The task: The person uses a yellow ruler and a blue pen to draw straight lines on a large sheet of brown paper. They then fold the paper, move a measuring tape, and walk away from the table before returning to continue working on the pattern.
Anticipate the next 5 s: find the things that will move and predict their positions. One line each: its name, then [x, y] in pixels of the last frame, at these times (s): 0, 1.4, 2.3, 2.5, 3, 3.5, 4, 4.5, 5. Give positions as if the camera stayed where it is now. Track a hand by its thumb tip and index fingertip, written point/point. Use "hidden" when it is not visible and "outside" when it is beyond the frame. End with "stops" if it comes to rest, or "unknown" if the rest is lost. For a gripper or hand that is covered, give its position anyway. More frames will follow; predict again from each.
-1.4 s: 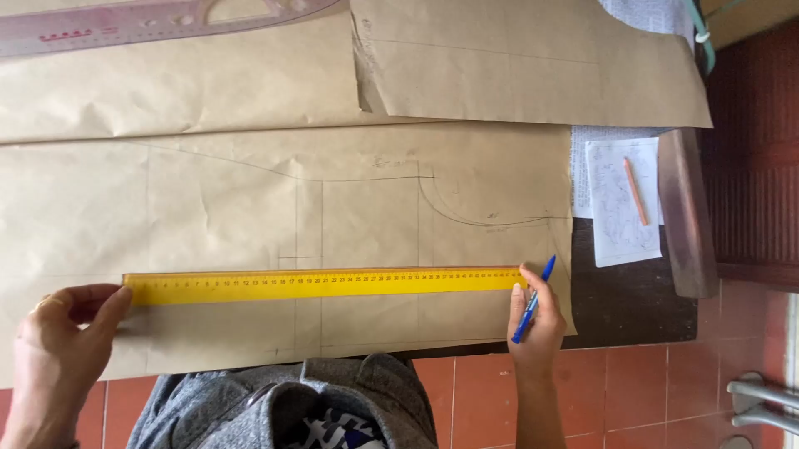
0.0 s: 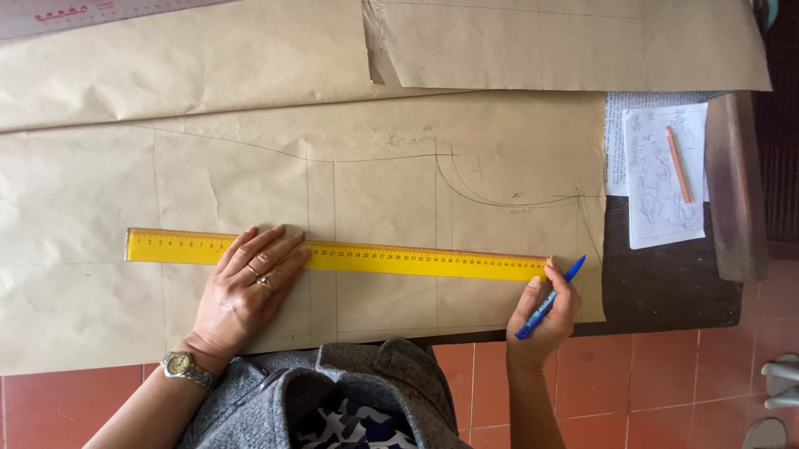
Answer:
blue pen: [551, 298] [549, 298] [549, 297] [549, 297] [547, 297] [547, 297] [566, 298] [514, 263] [492, 250]
left hand: [296, 268]/[307, 251] [294, 267]/[306, 252] [296, 268]/[310, 250] [297, 267]/[310, 250] [295, 268]/[308, 250] [291, 266]/[308, 250] [298, 293]/[315, 252] [348, 299]/[382, 266] [363, 313]/[386, 264]
right hand: [538, 282]/[549, 268] [536, 281]/[546, 269] [538, 281]/[544, 268] [537, 280]/[544, 267] [536, 281]/[543, 268] [536, 281]/[545, 268] [561, 282]/[563, 262] [491, 255]/[479, 253] [467, 248]/[456, 245]

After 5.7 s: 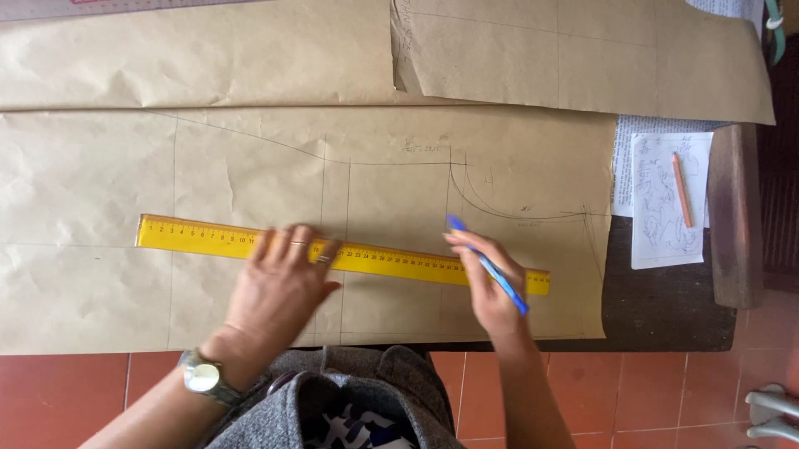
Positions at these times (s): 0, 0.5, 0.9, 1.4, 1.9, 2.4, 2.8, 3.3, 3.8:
yellow ruler: [351, 257] [344, 282] [345, 278] [344, 280] [344, 279] [342, 279] [343, 280] [347, 279] [353, 276]
blue pen: [489, 266] [517, 284] [517, 284] [517, 285] [516, 284] [517, 284] [516, 283] [544, 275] [522, 251]
left hand: [333, 292]/[337, 248] [320, 296]/[321, 276] [324, 296]/[337, 281] [321, 299]/[337, 284] [319, 297]/[334, 283] [318, 298]/[335, 283] [318, 297]/[335, 283] [330, 313]/[341, 274] [365, 316]/[388, 277]
right hand: [463, 249]/[452, 234] [479, 284]/[491, 255] [479, 282]/[495, 258] [482, 279]/[495, 258] [481, 280]/[493, 259] [481, 281]/[493, 260] [481, 280]/[495, 259] [523, 264]/[512, 243] [495, 251]/[485, 250]

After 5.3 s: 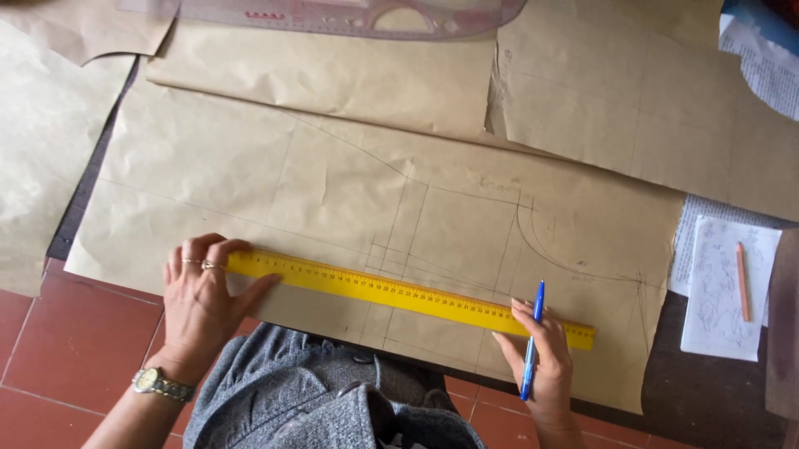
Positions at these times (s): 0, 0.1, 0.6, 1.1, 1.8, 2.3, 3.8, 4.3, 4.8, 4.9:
yellow ruler: [402, 296] [406, 294] [448, 295] [464, 298] [453, 295] [444, 288] [432, 289] [430, 290] [409, 294] [407, 296]
blue pen: [533, 340] [528, 335] [561, 325] [565, 318] [564, 312] [564, 319] [549, 315] [545, 316] [521, 333] [518, 335]
left hand: [274, 281]/[240, 246] [280, 278]/[249, 245] [302, 283]/[296, 256] [313, 288]/[318, 257] [312, 289]/[319, 259] [280, 304]/[297, 258] [260, 284]/[275, 260] [260, 282]/[272, 259] [241, 267]/[249, 245] [240, 266]/[247, 245]
right hand: [496, 333]/[515, 312] [491, 329]/[511, 306] [523, 329]/[540, 308] [531, 330]/[544, 306] [533, 327]/[542, 304] [530, 330]/[543, 307] [516, 325]/[527, 304] [513, 325]/[524, 306] [486, 333]/[500, 319] [483, 337]/[497, 325]

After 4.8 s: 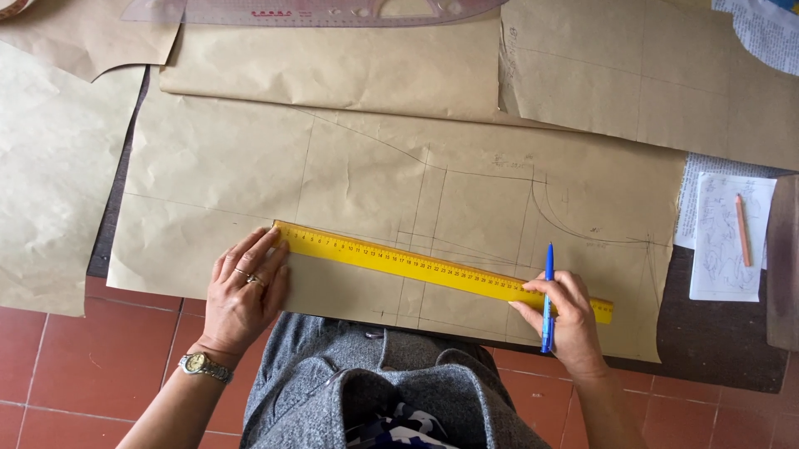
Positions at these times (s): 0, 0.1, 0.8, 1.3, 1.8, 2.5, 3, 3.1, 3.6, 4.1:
yellow ruler: [442, 273] [441, 276] [436, 282] [438, 282] [433, 280] [431, 276] [431, 272] [431, 271] [426, 274] [427, 279]
blue pen: [548, 298] [545, 301] [529, 310] [529, 308] [526, 306] [526, 300] [461, 289] [461, 291] [479, 296] [476, 291]
left hand: [283, 265]/[288, 243] [282, 264]/[286, 243] [280, 264]/[287, 241] [279, 266]/[285, 243] [278, 261]/[285, 242] [288, 261]/[289, 242] [308, 276]/[297, 238] [306, 276]/[302, 238] [273, 269]/[254, 223] [293, 264]/[300, 224]
right hand: [514, 302]/[527, 288] [512, 306]/[525, 293] [497, 313]/[508, 300] [497, 314]/[507, 298] [494, 309]/[506, 296] [502, 298]/[504, 277] [435, 291]/[438, 268] [435, 291]/[440, 272] [450, 294]/[463, 277] [446, 295]/[462, 271]

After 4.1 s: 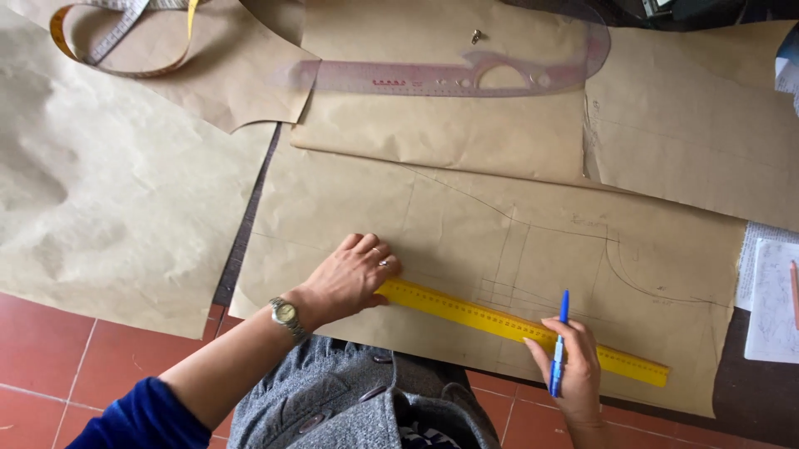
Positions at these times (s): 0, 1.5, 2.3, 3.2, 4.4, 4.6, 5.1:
yellow ruler: [514, 329] [367, 272] [368, 271] [369, 269] [374, 273] [369, 278] [367, 276]
blue pen: [559, 343] [526, 342] [526, 342] [540, 325] [480, 297] [523, 318] [534, 311]
left hand: [387, 304]/[397, 268] [374, 288]/[387, 281] [372, 286]/[387, 277] [371, 283]/[388, 279] [376, 288]/[388, 282] stops
right hand: [527, 344]/[545, 323] [493, 331]/[518, 316] [493, 330]/[517, 316] [525, 314]/[511, 303] [457, 288]/[450, 266] [493, 314]/[504, 288] [500, 304]/[519, 285]

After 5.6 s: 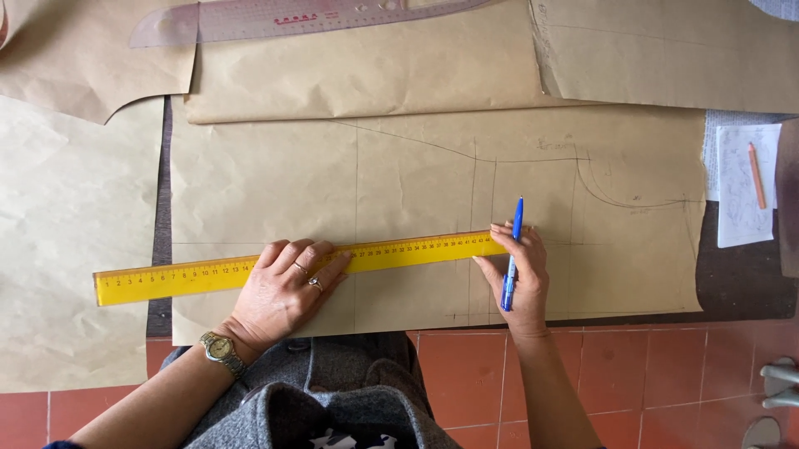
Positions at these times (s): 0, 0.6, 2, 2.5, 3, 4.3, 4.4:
yellow ruler: [327, 262] [322, 261] [323, 259] [327, 260] [342, 267] [761, 254] [766, 261]
blue pen: [513, 254] [513, 256] [520, 225] [414, 224] [438, 254] [700, 370] [713, 371]
left hand: [341, 271]/[345, 259] [340, 277]/[345, 260] [340, 271]/[344, 262] [339, 270]/[342, 262] [335, 272]/[333, 256] [338, 280]/[343, 246] [350, 285]/[355, 252]
right hand: [476, 257]/[491, 231] [477, 257]/[491, 232] [498, 221]/[485, 224] [390, 228]/[382, 232] [412, 262]/[403, 239] [687, 337]/[710, 346] [702, 341]/[726, 350]

